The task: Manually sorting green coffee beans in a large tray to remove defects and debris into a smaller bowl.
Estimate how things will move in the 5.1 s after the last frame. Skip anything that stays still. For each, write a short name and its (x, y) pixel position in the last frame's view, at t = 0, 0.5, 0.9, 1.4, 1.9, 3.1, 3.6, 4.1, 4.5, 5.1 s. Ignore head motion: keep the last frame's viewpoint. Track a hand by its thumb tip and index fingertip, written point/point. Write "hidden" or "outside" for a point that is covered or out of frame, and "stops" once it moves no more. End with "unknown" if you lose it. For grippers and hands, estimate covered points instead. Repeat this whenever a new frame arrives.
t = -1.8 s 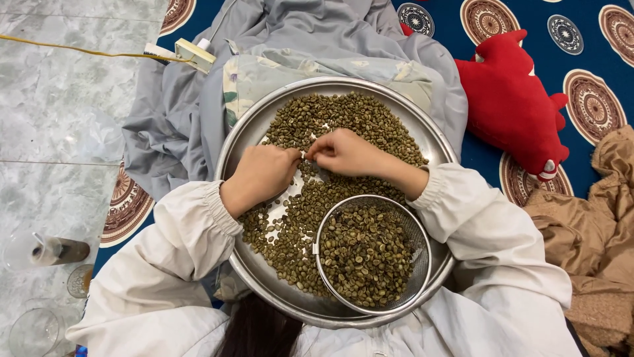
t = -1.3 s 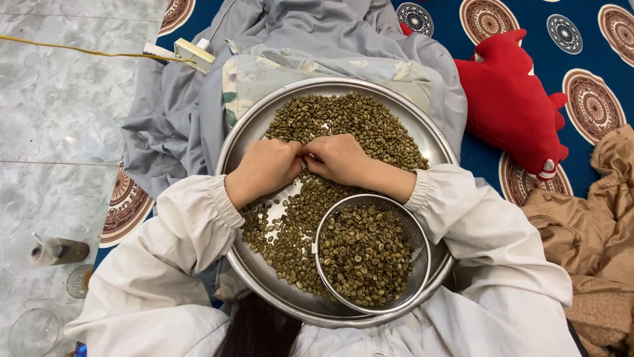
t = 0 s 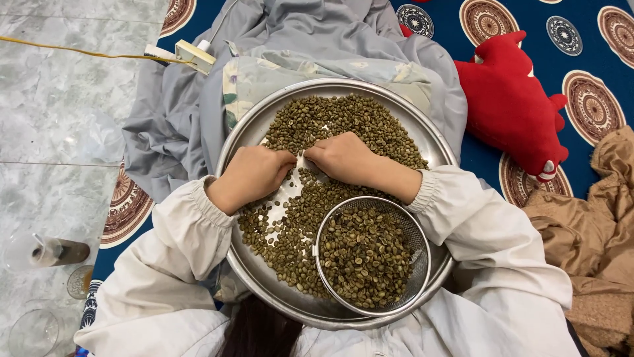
small handful of green coffee beans: hidden (337, 133) hidden hidden hidden hidden (324, 128) hidden hidden hidden
left hand: (285, 165)/(288, 161) (292, 161)/(289, 157) (270, 141)/(275, 153) (269, 140)/(279, 148) (272, 146)/(279, 147) (269, 136)/(283, 140) (267, 143)/(267, 141) (269, 137)/(264, 141) (261, 120)/(264, 118) (267, 128)/(273, 121)
right hand: (313, 155)/(310, 155) (325, 125)/(318, 130) (306, 166)/(297, 166) (303, 142)/(301, 150) (309, 145)/(306, 143) (302, 136)/(294, 135) (315, 121)/(313, 127) (308, 133)/(295, 134) (312, 142)/(304, 144) (292, 141)/(284, 136)

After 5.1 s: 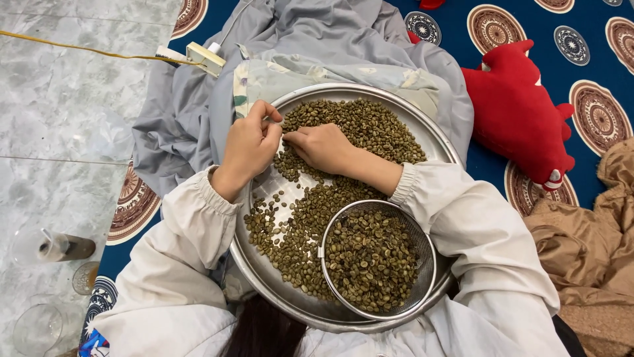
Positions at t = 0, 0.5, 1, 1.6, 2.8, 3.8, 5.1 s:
left hand: (271, 129)/(278, 122) (268, 142)/(267, 144) (270, 110)/(274, 112) (271, 123)/(266, 127) (290, 145)/(291, 142) (275, 120)/(275, 122) (301, 129)/(299, 131)
right hand: (295, 142)/(287, 138) (321, 112)/(319, 115) (317, 149)/(305, 152) (307, 134)/(296, 130) (335, 115)/(329, 118) (326, 147)/(321, 144) (318, 131)/(313, 128)

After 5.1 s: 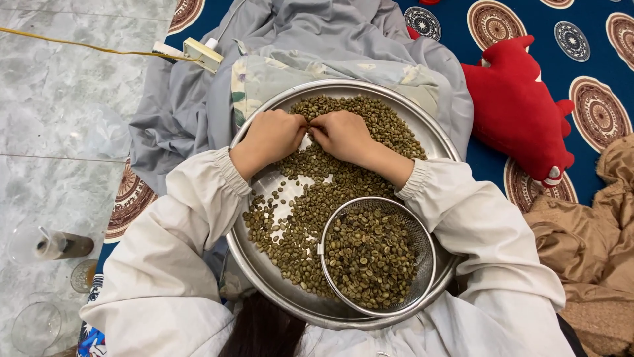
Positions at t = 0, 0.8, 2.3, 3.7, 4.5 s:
left hand: (300, 127)/(299, 128) (289, 115)/(296, 131) (299, 119)/(299, 118) (300, 128)/(305, 130) (301, 107)/(305, 113)
right hand: (318, 128)/(312, 125) (326, 115)/(319, 127) (324, 137)/(327, 137) (347, 100)/(338, 106) (341, 111)/(337, 114)

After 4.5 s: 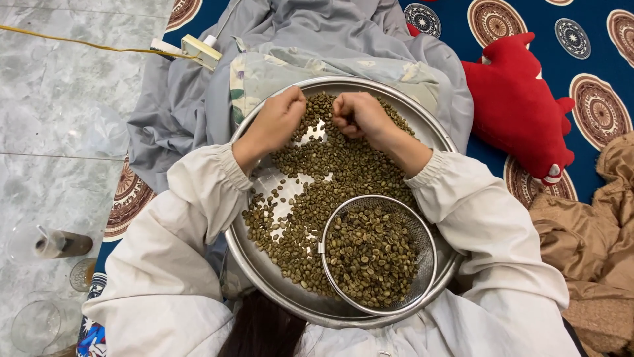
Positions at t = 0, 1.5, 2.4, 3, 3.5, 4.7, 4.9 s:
small handful of green coffee beans: (350, 118) hidden (351, 105) (355, 100) (358, 97) hidden hidden
left hand: (300, 105)/(305, 111) (298, 106)/(301, 117) (311, 123)/(310, 119) (295, 105)/(301, 112) (298, 113)/(307, 111) (303, 125)/(302, 123) (306, 123)/(306, 125)
right hand: (341, 109)/(337, 112) (327, 120)/(322, 118) (344, 89)/(337, 100) (324, 116)/(325, 114) (353, 81)/(342, 88) (333, 122)/(326, 118) (324, 127)/(318, 123)

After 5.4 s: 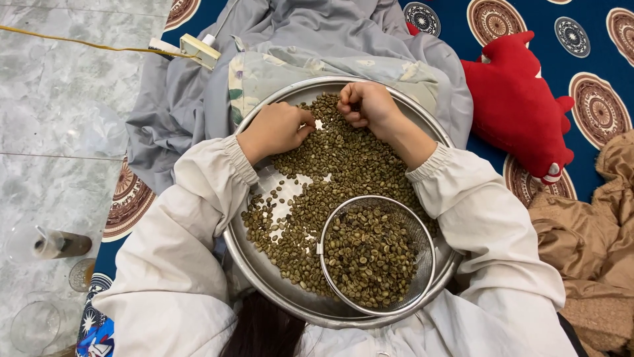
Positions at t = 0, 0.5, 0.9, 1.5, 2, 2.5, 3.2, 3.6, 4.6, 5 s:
small handful of green coffee beans: (356, 106) hidden hidden hidden (354, 108) hidden hidden (343, 107) hidden hidden
left hand: (306, 126)/(308, 127) (298, 90)/(301, 95) (302, 116)/(301, 127) (300, 119)/(292, 131) (307, 110)/(304, 109) (268, 82)/(272, 82) (292, 102)/(303, 106) (291, 121)/(289, 123) (284, 111)/(290, 115) (285, 121)/(286, 124)
right hand: (350, 97)/(345, 99) (330, 120)/(325, 116) (330, 102)/(326, 110) (332, 103)/(331, 105) (337, 91)/(327, 91) (318, 114)/(315, 115) (323, 98)/(318, 106) (337, 84)/(331, 101) (308, 121)/(310, 120) (315, 118)/(315, 117)

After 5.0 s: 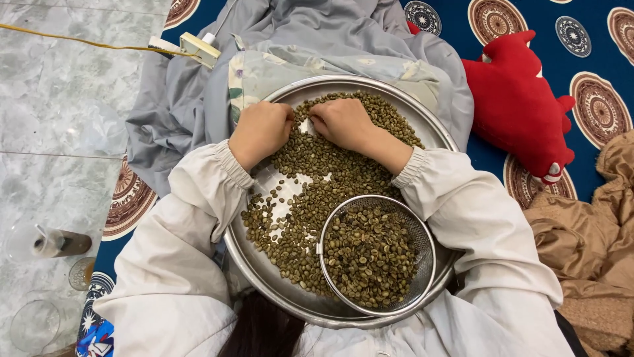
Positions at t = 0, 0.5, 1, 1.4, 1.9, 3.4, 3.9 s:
left hand: (285, 120)/(287, 122) (284, 114)/(283, 117) (283, 117)/(282, 124) (291, 119)/(285, 125) (291, 97)/(290, 104) (279, 113)/(282, 122) (281, 129)/(282, 132)
right hand: (315, 116)/(315, 115) (340, 85)/(336, 88) (305, 101)/(309, 114) (313, 118)/(309, 118) (315, 94)/(312, 104) (354, 76)/(353, 85) (304, 133)/(297, 128)

